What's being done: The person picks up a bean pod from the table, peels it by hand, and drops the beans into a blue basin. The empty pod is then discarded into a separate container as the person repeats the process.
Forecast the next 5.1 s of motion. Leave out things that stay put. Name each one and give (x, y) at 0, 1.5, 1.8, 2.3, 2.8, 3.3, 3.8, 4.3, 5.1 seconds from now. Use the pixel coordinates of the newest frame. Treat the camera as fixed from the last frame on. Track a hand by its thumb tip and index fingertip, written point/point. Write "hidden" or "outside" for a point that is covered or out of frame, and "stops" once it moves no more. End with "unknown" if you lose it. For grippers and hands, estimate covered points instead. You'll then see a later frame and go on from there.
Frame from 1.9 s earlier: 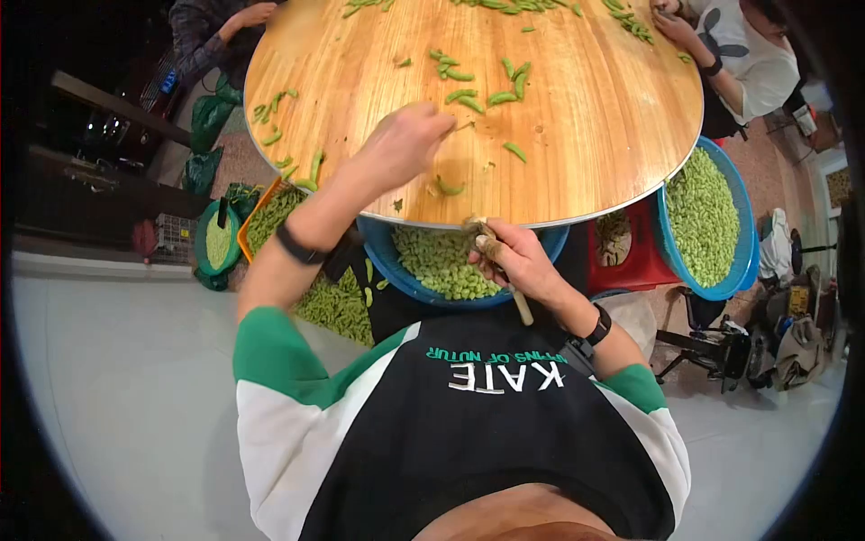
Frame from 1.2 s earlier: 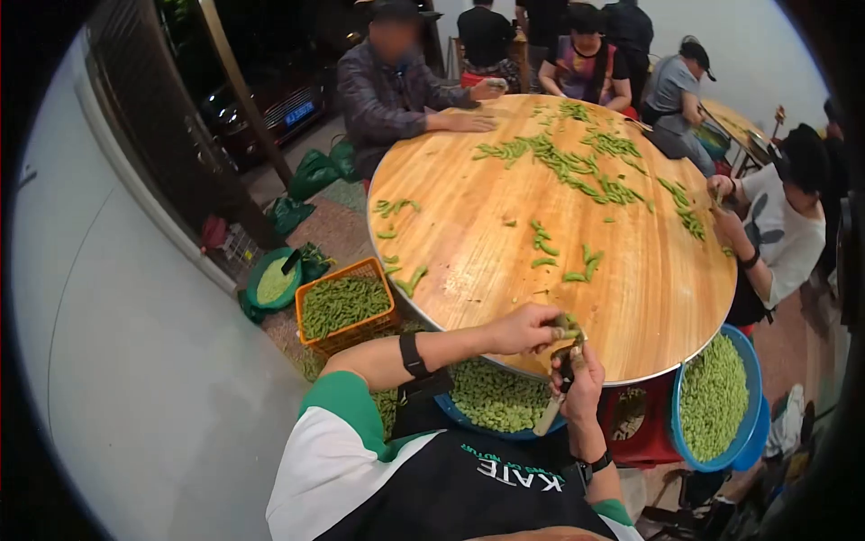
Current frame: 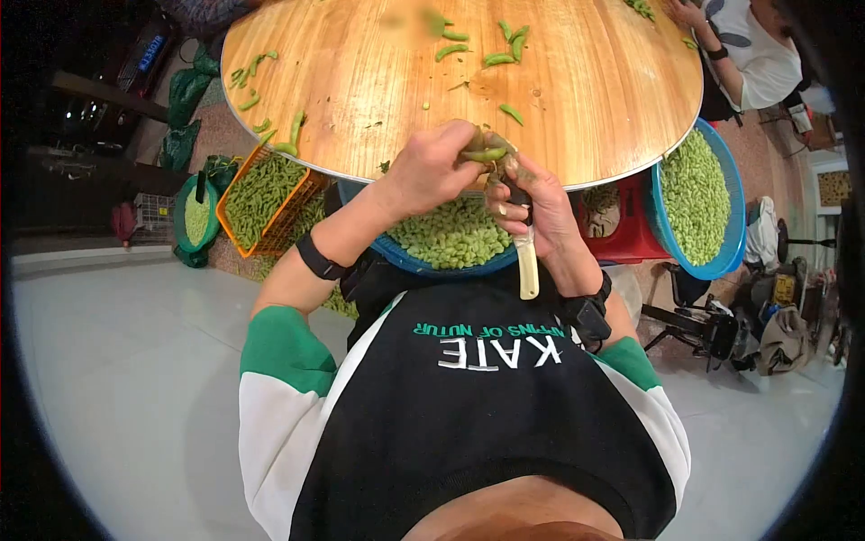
small knife with cream handle: (524, 246) (524, 262) (538, 245) (541, 233) (531, 238) (531, 257) (517, 263) (518, 223) (513, 224)
green bean pod: (484, 154) (486, 189) hidden hidden hidden hidden hidden hidden hidden
green bean pod: (499, 58) (499, 58) (499, 58) (509, 62) (515, 141) (505, 164) (495, 166) (490, 203) hidden
left hand: (481, 157)/(481, 145) (475, 199)/(478, 178) (399, 207)/(392, 201) (490, 62)/(491, 55) (503, 148)/(507, 150) (490, 163)/(502, 161) (476, 181)/(474, 178) (477, 217)/(471, 213) (387, 223)/(392, 214)
right hand: (516, 165)/(498, 156) (506, 203)/(486, 181) (529, 181)/(512, 158) (542, 162)/(524, 144) (535, 161)/(515, 159) (530, 175)/(509, 177) (514, 181)/(490, 158) (494, 212)/(499, 183) (488, 225)/(483, 203)

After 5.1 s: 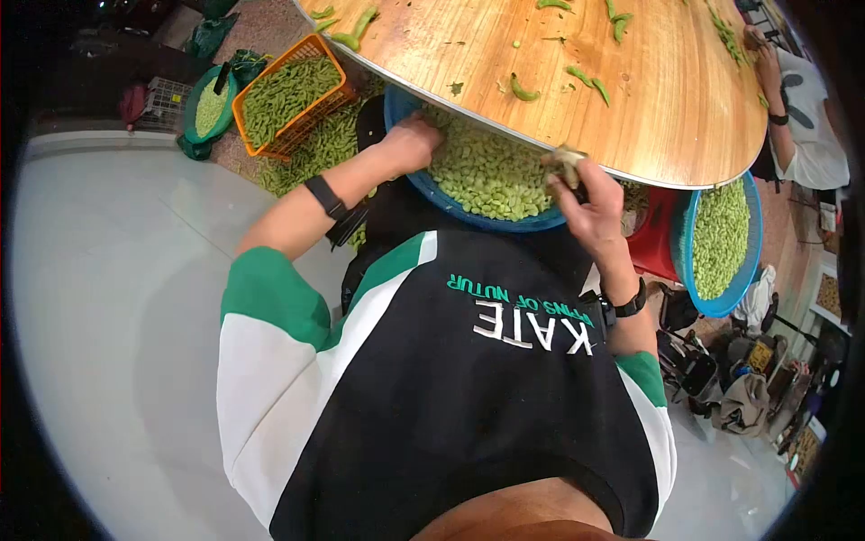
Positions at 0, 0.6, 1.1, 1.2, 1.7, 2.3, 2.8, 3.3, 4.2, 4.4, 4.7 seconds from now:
small knife with cream handle: (578, 192) (624, 184) (622, 185) (616, 199) (577, 228) (576, 229) (580, 245) (566, 241) (568, 216) (582, 210) (577, 175)
curved green bean pod: (522, 92) (522, 92) (537, 91) (545, 96) (571, 121) (562, 139) (560, 153) (556, 126) (553, 143) (545, 131) (545, 137)
left hand: (427, 150)/(434, 143) (343, 154)/(340, 150) (526, 97)/(539, 88) (538, 102)/(546, 93) (566, 128)/(569, 126) (560, 124)/(559, 131) (555, 140)/(561, 151) (544, 133)/(548, 124) (541, 145)/(547, 139) (532, 140)/(542, 130) (534, 134)/(545, 121)
right hand: (552, 183)/(556, 160) (651, 121)/(638, 104) (649, 128)/(641, 103) (638, 138)/(629, 110) (593, 154)/(571, 129) (588, 157)/(569, 135) (582, 174)/(559, 155) (586, 154)/(561, 122) (559, 149)/(562, 137) (564, 154)/(576, 144) (552, 155)/(565, 146)

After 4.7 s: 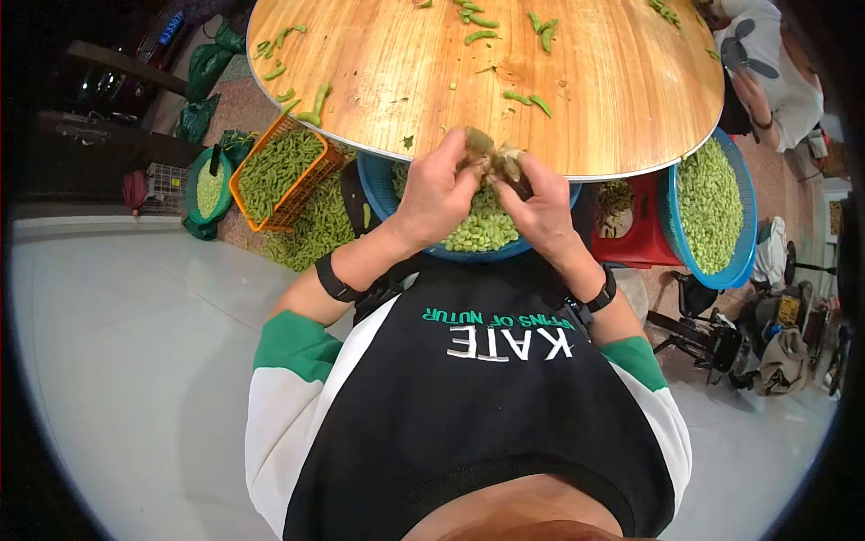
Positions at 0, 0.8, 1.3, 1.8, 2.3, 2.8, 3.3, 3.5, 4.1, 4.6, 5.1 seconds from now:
small knife with cream handle: (524, 192) (541, 187) (565, 193) (535, 213) (526, 220) hidden hidden hidden (565, 228) (571, 232) (517, 224)
green bean pod: (516, 96) (516, 96) (501, 91) (504, 124) (502, 135) (505, 147) (504, 157) hidden hidden hidden hidden
green bean pod: (539, 103) (539, 103) (539, 103) (539, 103) (539, 103) (539, 103) (539, 103) (539, 103) hidden hidden (490, 133)
left hand: (474, 166)/(481, 152) (482, 121)/(483, 118) (500, 93)/(502, 91) (499, 122)/(501, 115) (497, 133)/(497, 136) (496, 133)/(499, 137) (487, 155)/(489, 161) (445, 204)/(436, 205) (550, 96)/(534, 87) (507, 127)/(501, 118) (484, 131)/(491, 116)
right hand: (496, 180)/(507, 168) (524, 183)/(522, 169) (563, 126)/(552, 112) (526, 145)/(506, 130) (519, 152)/(496, 132) (515, 166)/(510, 132) (515, 173)/(510, 155) (516, 182)/(511, 164) (565, 177)/(551, 154) (576, 167)/(559, 147) (515, 156)/(492, 134)

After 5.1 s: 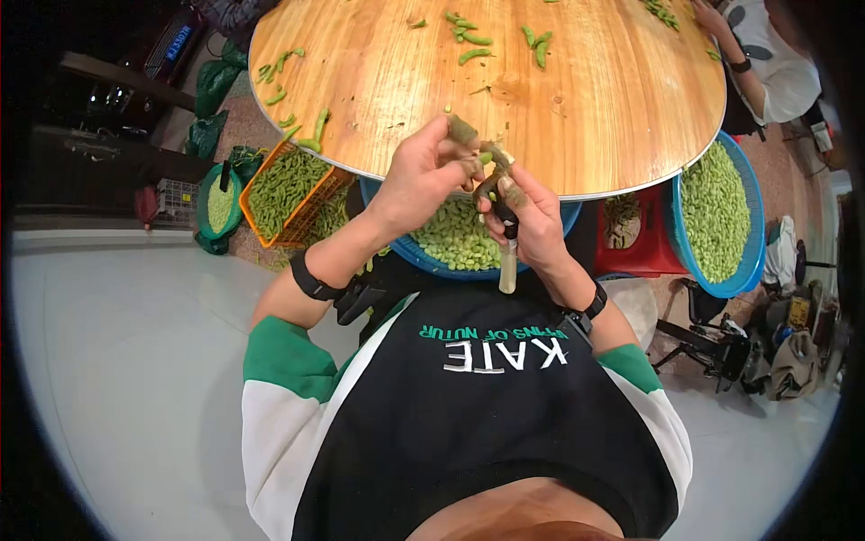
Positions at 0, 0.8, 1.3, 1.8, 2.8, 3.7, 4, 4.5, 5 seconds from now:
small knife with cream handle: (510, 249) (518, 244) (518, 241) (523, 215) (531, 238) (536, 251) (530, 247) (548, 201) (521, 229)
green bean pod: (482, 158) (489, 176) (490, 175) hidden hidden hidden hidden hidden hidden
green bean pod: (474, 54) (474, 54) (474, 54) (474, 54) (518, 134) (514, 151) (513, 153) (522, 172) hidden
left hand: (474, 159)/(480, 143) (473, 167)/(479, 168) (470, 177)/(477, 179) (433, 108)/(431, 103) (504, 144)/(503, 146) (498, 161)/(498, 148) (501, 155)/(506, 157) (501, 186)/(500, 181) (381, 252)/(380, 245)
right hand: (506, 181)/(483, 159) (502, 192)/(483, 166) (490, 192)/(485, 174) (497, 219)/(492, 197) (538, 159)/(516, 141) (542, 162)/(519, 150) (536, 170)/(518, 159) (528, 179)/(536, 153) (503, 226)/(504, 209)

